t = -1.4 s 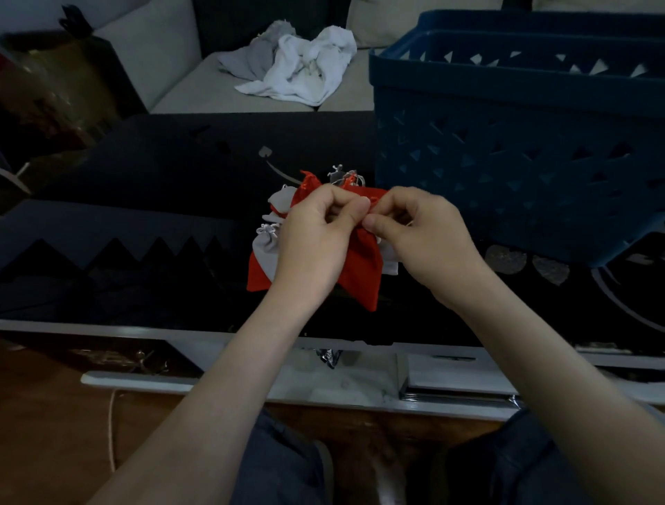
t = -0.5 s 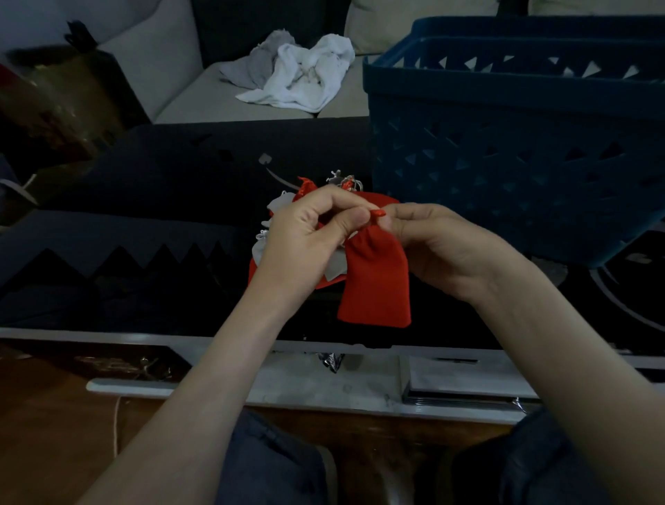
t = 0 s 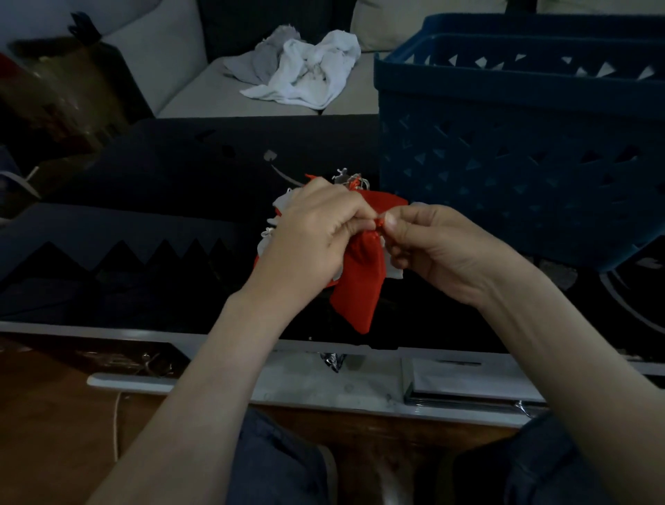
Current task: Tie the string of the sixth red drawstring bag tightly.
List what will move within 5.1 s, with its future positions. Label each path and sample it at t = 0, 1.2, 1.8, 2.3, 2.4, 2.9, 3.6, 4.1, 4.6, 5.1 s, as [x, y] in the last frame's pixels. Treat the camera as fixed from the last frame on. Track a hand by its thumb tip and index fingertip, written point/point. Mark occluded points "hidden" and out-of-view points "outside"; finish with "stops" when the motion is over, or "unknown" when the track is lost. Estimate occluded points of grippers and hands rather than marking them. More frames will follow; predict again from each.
red drawstring bag: [362, 276] [384, 269] [381, 257] [374, 256] [373, 256] [384, 255] [371, 234] [355, 253] [319, 260] [329, 251]
red drawstring bag: [384, 202] [384, 202] [384, 202] [384, 202] [384, 202] [384, 202] [384, 202] [384, 202] [384, 202] [356, 195]
left hand: [373, 211]/[368, 222] [369, 221]/[368, 220] [375, 197]/[374, 201] [371, 200]/[363, 209] [367, 195]/[357, 210] [373, 193]/[363, 201] [366, 187]/[369, 214] [347, 235]/[337, 236] [304, 240]/[298, 245] [330, 225]/[323, 235]
right hand: [377, 223]/[377, 238] [380, 217]/[375, 223] [388, 205]/[374, 204] [383, 211]/[381, 215] [384, 212]/[382, 216] [388, 204]/[383, 212] [387, 178]/[369, 178] [372, 217]/[363, 190] [370, 247]/[359, 223] [382, 219]/[375, 195]

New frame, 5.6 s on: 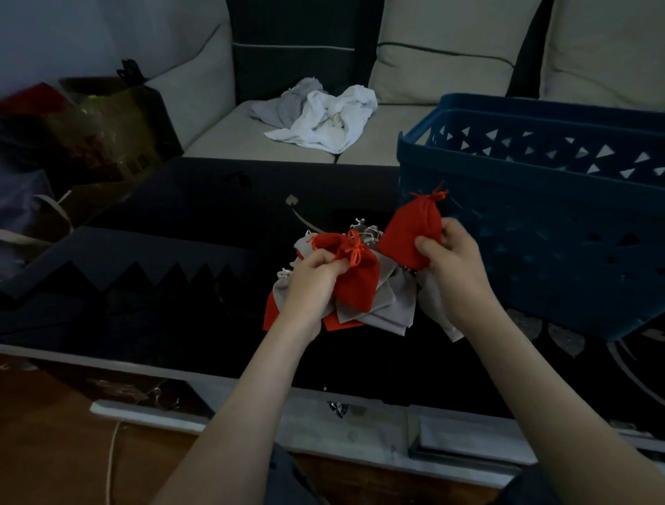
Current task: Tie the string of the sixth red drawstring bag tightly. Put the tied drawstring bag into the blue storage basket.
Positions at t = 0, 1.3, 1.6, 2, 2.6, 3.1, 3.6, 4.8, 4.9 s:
red drawstring bag: [357, 279] [371, 272] [377, 261] [382, 269] [377, 268] [397, 265] [486, 202] [467, 274] [457, 283]
red drawstring bag: [412, 231] [387, 265] [387, 255] [389, 266] [381, 268] hidden hidden hidden hidden
left hand: [352, 264]/[345, 270] [369, 263]/[373, 248] [360, 248]/[354, 237] [365, 241]/[384, 248] [348, 238]/[374, 247] [364, 220]/[394, 246] [490, 203]/[490, 183] [460, 266]/[439, 271] [456, 282]/[432, 282]
right hand: [416, 237]/[412, 227] [376, 273]/[372, 247] [381, 267]/[378, 240] [384, 271]/[385, 246] [388, 248]/[395, 255] [400, 243]/[397, 237] [514, 195]/[498, 191] [481, 270]/[484, 274] [463, 286]/[467, 282]

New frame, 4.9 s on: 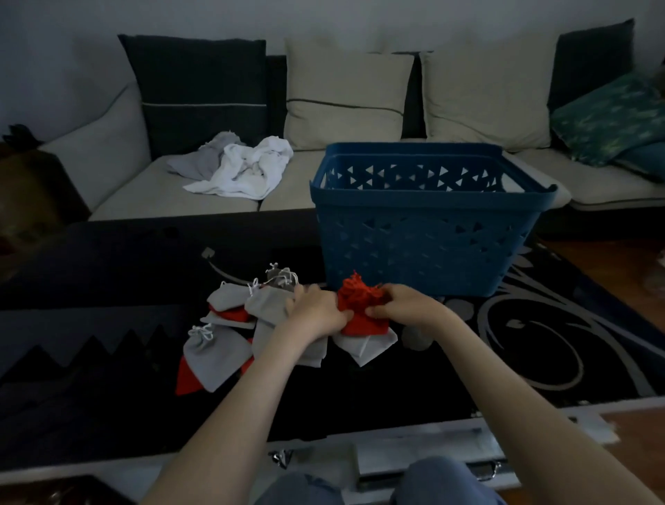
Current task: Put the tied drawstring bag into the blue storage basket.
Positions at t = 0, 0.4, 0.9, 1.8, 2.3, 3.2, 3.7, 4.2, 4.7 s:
red drawstring bag: [362, 309] [364, 306] [358, 308] [370, 176] [365, 206] [356, 209] [351, 216] stops
red drawstring bag: [187, 379] [187, 379] [187, 379] [187, 379] [187, 379] [187, 379] [187, 379] [187, 379] [199, 326]
red drawstring bag: [233, 314] [233, 314] [233, 314] [233, 314] [233, 314] [233, 314] [233, 314] [233, 314] [242, 257]
gray drawstring bag: [229, 298] [229, 298] [229, 298] [229, 298] [229, 298] [229, 298] [229, 298] [229, 298] [240, 259]
left hand: [357, 309]/[340, 313] [358, 305]/[342, 307] [350, 294]/[343, 304] [361, 144]/[371, 152] [355, 186]/[359, 190] [343, 175]/[350, 176] [196, 266]/[202, 269] [189, 356]/[187, 351] [183, 301]/[174, 316]
right hand: [364, 312]/[368, 307] [358, 305]/[351, 296] [352, 294]/[357, 288] [387, 148]/[375, 147] [384, 199]/[372, 190] [352, 201]/[353, 212] [233, 246]/[226, 252] [236, 318]/[240, 298] [252, 269]/[251, 266]

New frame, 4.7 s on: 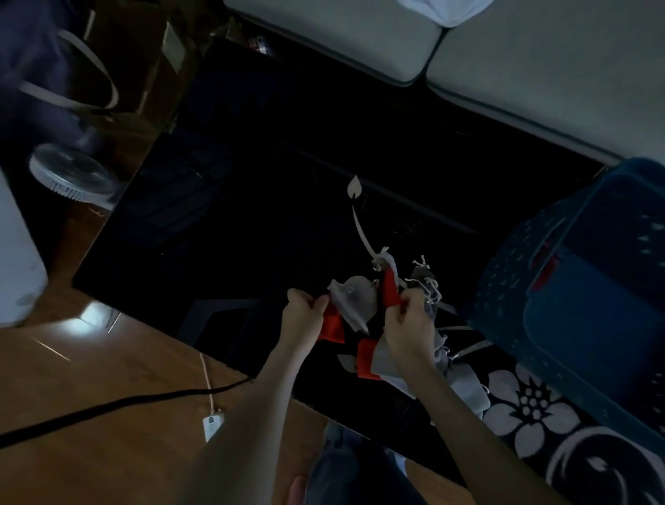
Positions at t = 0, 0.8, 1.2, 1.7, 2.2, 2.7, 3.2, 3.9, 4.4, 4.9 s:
red drawstring bag: [330, 325] [372, 320] [374, 321] [339, 316] [365, 286] [572, 285] [609, 281] [514, 279] [542, 288] [542, 288]
red drawstring bag: [391, 291] [376, 298] [377, 317] [340, 313] [367, 284] hidden hidden hidden hidden hidden
red drawstring bag: [367, 359] [367, 359] [367, 359] [394, 333] [434, 295] [589, 287] [618, 284] hidden hidden hidden
left hand: [322, 292]/[312, 299] [382, 311]/[394, 306] [369, 316]/[378, 314] [328, 311]/[338, 310] [356, 280]/[364, 281] [551, 268]/[573, 274] [615, 250]/[599, 230] [539, 258]/[554, 241] [530, 263]/[528, 260] [372, 290]/[381, 288]
right hand: [395, 305]/[394, 301] [385, 324]/[380, 310] [382, 334]/[383, 315] [379, 386]/[376, 358] [445, 310]/[446, 309] [583, 293]/[647, 278] [601, 310]/[606, 297] [518, 290]/[515, 290] [552, 273]/[533, 285] [415, 320]/[411, 288]

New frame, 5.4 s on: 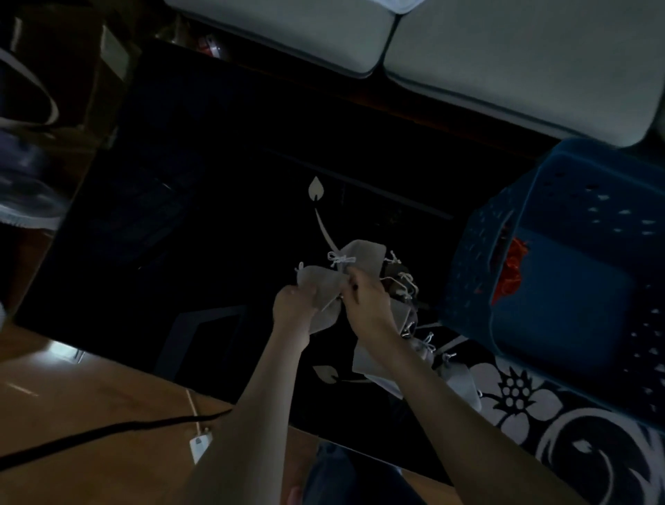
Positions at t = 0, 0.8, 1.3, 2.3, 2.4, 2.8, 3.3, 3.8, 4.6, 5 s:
gray drawstring bag: [321, 304] [295, 314] [323, 317] [315, 309] [309, 303] [327, 313] [332, 307] [316, 305] [353, 326] [353, 328]
gray drawstring bag: [323, 285] [325, 306] [328, 315] [317, 309] [311, 302] hidden hidden hidden hidden hidden
gray drawstring bag: [363, 257] [363, 257] [363, 257] [350, 275] [348, 267] [332, 305] [338, 305] [318, 305] hidden hidden
gray drawstring bag: [396, 314] [396, 314] [396, 314] [396, 314] [396, 314] [396, 314] [396, 314] [368, 321] [360, 335] [355, 332]
left hand: [312, 286]/[314, 292] [283, 314]/[293, 306] [314, 286]/[338, 300] [305, 301]/[313, 299] [302, 297]/[310, 294] [319, 301]/[333, 297] [350, 308]/[354, 295] [318, 294]/[317, 289] [345, 327]/[357, 321] [333, 311]/[353, 310]
right hand: [342, 278]/[340, 273] [329, 294]/[332, 284] [329, 298]/[333, 301] [367, 269]/[363, 266] [361, 268]/[361, 270] [342, 310]/[337, 305] [346, 307]/[353, 298] [358, 305]/[361, 285] [355, 315]/[370, 320] [352, 316]/[368, 321]

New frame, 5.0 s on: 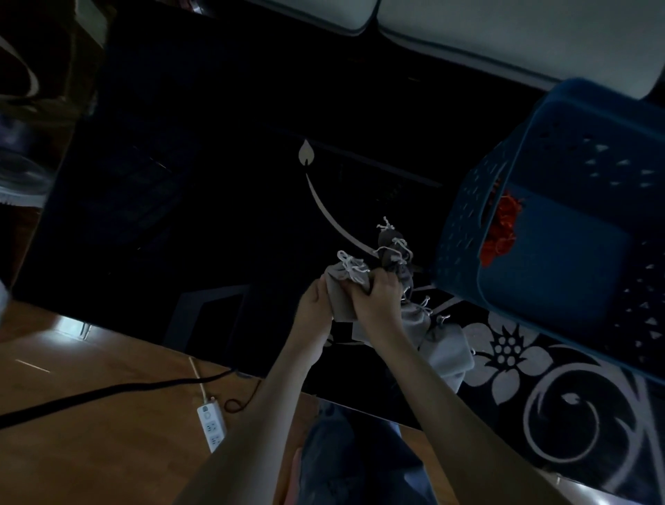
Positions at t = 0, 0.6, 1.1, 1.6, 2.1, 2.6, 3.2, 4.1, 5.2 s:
gray drawstring bag: [346, 291] [493, 168] [570, 219] [545, 238] stops
gray drawstring bag: [348, 294] outside hidden hidden hidden hidden hidden hidden hidden
gray drawstring bag: [371, 321] [371, 321] [371, 321] [371, 321] [371, 321] [371, 321] [389, 318] [348, 317] [337, 327]
gray drawstring bag: hidden [416, 331] [416, 331] [416, 331] [416, 331] [417, 328] [419, 325] [420, 338] [344, 328]
left hand: [326, 274]/[346, 272] [446, 137]/[479, 139] [558, 227]/[560, 221] [528, 237]/[533, 231] [570, 192]/[593, 191] [369, 306]/[356, 315] [369, 310]/[367, 322] [345, 318]/[343, 310] [340, 305]/[333, 319]
right hand: [344, 278]/[361, 284] [527, 167]/[555, 134] [582, 241]/[604, 221] [541, 255]/[553, 257] [581, 243]/[574, 239] [397, 315]/[400, 310] [428, 324]/[426, 319] [434, 329]/[431, 313] [389, 344]/[394, 342]

